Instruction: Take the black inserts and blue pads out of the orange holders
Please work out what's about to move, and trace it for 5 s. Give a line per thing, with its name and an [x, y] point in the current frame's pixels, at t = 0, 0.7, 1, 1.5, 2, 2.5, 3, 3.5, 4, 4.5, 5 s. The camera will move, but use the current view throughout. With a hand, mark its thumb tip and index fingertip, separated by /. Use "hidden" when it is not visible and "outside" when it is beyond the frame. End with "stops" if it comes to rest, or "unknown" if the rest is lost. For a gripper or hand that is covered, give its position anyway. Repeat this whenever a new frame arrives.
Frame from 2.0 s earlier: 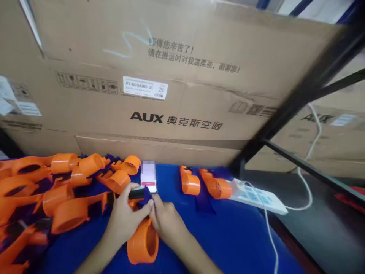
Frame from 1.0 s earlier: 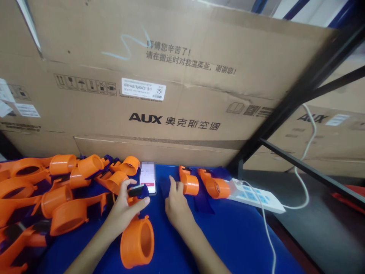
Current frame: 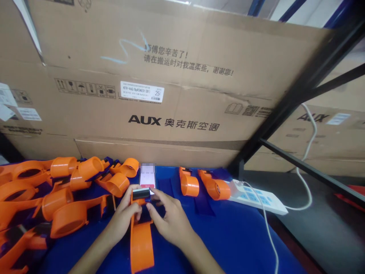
orange plastic holder: [141, 236] [143, 240] [134, 237] [146, 237] [140, 241] [140, 242] [141, 240] [141, 240] [142, 243] [143, 245] [145, 248]
flat blue pad: [165, 186] [165, 186] [165, 186] [165, 186] [165, 186] [165, 186] [165, 186] [165, 186] [178, 195] [194, 216] [198, 218]
small blue end cap: [151, 197] [151, 200] [146, 195] [149, 196] [151, 201] [161, 199] [173, 205] hidden hidden hidden hidden
black insert: [141, 195] [140, 199] [140, 198] [139, 197] [139, 198] [138, 198] [139, 196] [139, 198] [141, 199] [143, 201] [145, 203]
left hand: [141, 204]/[143, 190] [147, 196]/[146, 199] [142, 189]/[142, 197] [147, 196]/[147, 199] [147, 196]/[147, 201] [147, 197]/[146, 194] [146, 198]/[145, 194] [146, 197]/[145, 193] [148, 200]/[147, 195] [150, 203]/[150, 197] [152, 204]/[151, 198]
right hand: [150, 206]/[148, 187] [151, 206]/[149, 185] [150, 206]/[146, 185] [150, 209]/[147, 190] [154, 207]/[148, 194] [159, 194]/[158, 201] [172, 205]/[173, 207] [160, 202]/[161, 195] [173, 205]/[178, 214] [199, 230]/[198, 238] [164, 218]/[157, 200]

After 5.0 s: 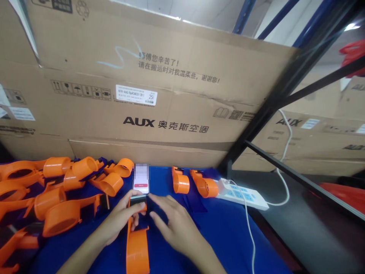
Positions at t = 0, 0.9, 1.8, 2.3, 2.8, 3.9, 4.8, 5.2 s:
orange plastic holder: [137, 242] [121, 234] [115, 232] [112, 231] [115, 232] [135, 232] [176, 245] [226, 249]
black insert: [138, 200] [147, 203] [138, 203] [138, 203] [138, 203] hidden hidden hidden
small metal blade: hidden hidden [144, 198] [134, 218] stops
left hand: [144, 201]/[144, 196] [130, 183]/[135, 191] unknown
right hand: [155, 213]/[149, 197] [145, 202]/[142, 197] [151, 197]/[151, 200] [137, 219]/[136, 222] [155, 208]/[152, 208] [147, 201]/[147, 191] [177, 190]/[174, 195] [224, 215]/[227, 223]

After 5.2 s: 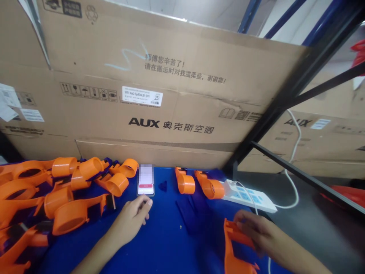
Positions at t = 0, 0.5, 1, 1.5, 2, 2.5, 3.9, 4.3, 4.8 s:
orange plastic holder: [237, 253] [219, 230] stops
orange plastic holder: [185, 182] [185, 182] [183, 180] [157, 194] [138, 215] [140, 224] hidden [132, 231] [133, 230]
flat blue pad: hidden hidden hidden hidden [142, 196] [143, 202] [157, 199] [168, 200] [177, 200]
black insert: [182, 170] [182, 170] [182, 169] [150, 174] [138, 179] [141, 184] hidden [135, 183] [136, 184]
left hand: [152, 199]/[153, 206] [153, 203]/[153, 208] [153, 203]/[153, 206] [144, 190]/[148, 184] [138, 187]/[141, 182] [139, 185]/[143, 187] unknown
right hand: [232, 217]/[235, 226] [229, 203]/[228, 204] [180, 183]/[186, 170] [157, 199]/[158, 182] [149, 190]/[148, 190] [149, 194]/[152, 208] [153, 192]/[154, 201] [184, 195]/[182, 194] [174, 205]/[175, 192]

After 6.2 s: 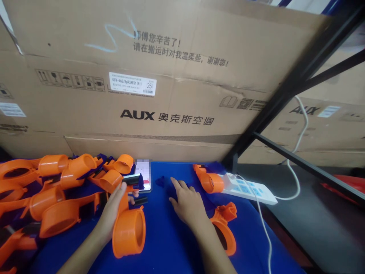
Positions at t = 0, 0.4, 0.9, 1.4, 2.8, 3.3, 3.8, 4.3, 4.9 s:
orange plastic holder: [128, 225] [131, 225] [139, 233] [136, 237] [128, 243] [137, 243] [123, 245] [136, 240] [127, 233]
flat blue pad: [172, 190] [172, 184] [183, 195] stops
small blue end cap: [140, 181] [143, 184] [148, 191] [144, 194] [140, 192] [144, 197] [156, 194] [162, 184] [158, 184]
black insert: [131, 180] [134, 182] [138, 189] [135, 193] [130, 193] [135, 196] [133, 196] [135, 194] [148, 189]
left hand: [128, 180]/[134, 187] [131, 183]/[137, 195] [141, 190]/[141, 192] [142, 192]/[139, 196] [138, 190]/[135, 196] [140, 193]/[137, 201] [138, 192]/[138, 197] [140, 191]/[140, 197] [128, 183]/[129, 195]
right hand: [174, 197]/[172, 178] [173, 187]/[175, 174] [147, 199]/[145, 182] [146, 203]/[144, 182] [145, 205]/[142, 186] [147, 205]/[145, 181] [156, 194]/[147, 198] [163, 188]/[161, 177] [153, 193]/[150, 187]

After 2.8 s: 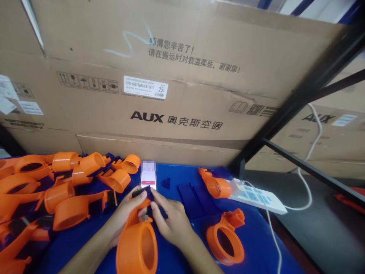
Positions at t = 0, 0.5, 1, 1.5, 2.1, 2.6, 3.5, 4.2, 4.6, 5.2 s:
orange plastic holder: [137, 242] [145, 242] [132, 243] [145, 240] [135, 232] [139, 232] [137, 233] [132, 234] [128, 227] [129, 228]
small blue end cap: [148, 193] [153, 198] [165, 195] [169, 185] [166, 186] stops
black insert: [139, 193] [144, 196] [143, 197] [144, 194] [158, 190] [160, 201] hidden hidden [155, 197] [155, 197]
small metal blade: hidden hidden hidden hidden hidden hidden [153, 193] [159, 194] [149, 206] [148, 208]
left hand: [147, 190]/[143, 196] [149, 193]/[145, 201] [147, 192]/[146, 197] [149, 191]/[148, 197] [137, 182]/[137, 194] [142, 184]/[140, 195] [137, 180]/[143, 194] [140, 185]/[140, 196] [126, 178]/[131, 181] [126, 180]/[130, 182]
right hand: [153, 206]/[151, 186] [155, 205]/[154, 181] [165, 195]/[155, 198] [170, 189]/[168, 178] [161, 194]/[158, 188] [166, 204]/[163, 200] [156, 196]/[152, 194] [161, 191]/[160, 195] [157, 204]/[156, 208] [146, 222]/[148, 221]

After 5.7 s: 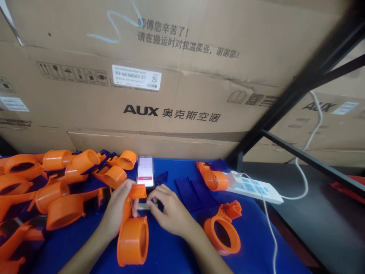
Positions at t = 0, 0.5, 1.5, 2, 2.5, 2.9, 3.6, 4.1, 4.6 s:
orange plastic holder: [133, 231] [151, 184] [172, 167] [168, 164] [178, 162] [181, 164] stops
orange plastic holder: [213, 178] [213, 178] [213, 178] [213, 178] [213, 178] [204, 171] [206, 174] [204, 171] [151, 202]
left hand: [130, 180]/[137, 185] [122, 176]/[130, 167] [142, 192]/[145, 191] [142, 190]/[146, 189] [141, 192]/[145, 192] [142, 192]/[146, 193] [147, 195]/[151, 199] [148, 196]/[151, 201] [137, 185]/[145, 180]
right hand: [149, 202]/[148, 204] [149, 203]/[157, 171] [182, 167]/[182, 163] [166, 171]/[164, 165] [177, 165]/[179, 164] [197, 166]/[202, 160] [214, 179]/[209, 170] [211, 166]/[205, 162] [155, 228]/[147, 212]

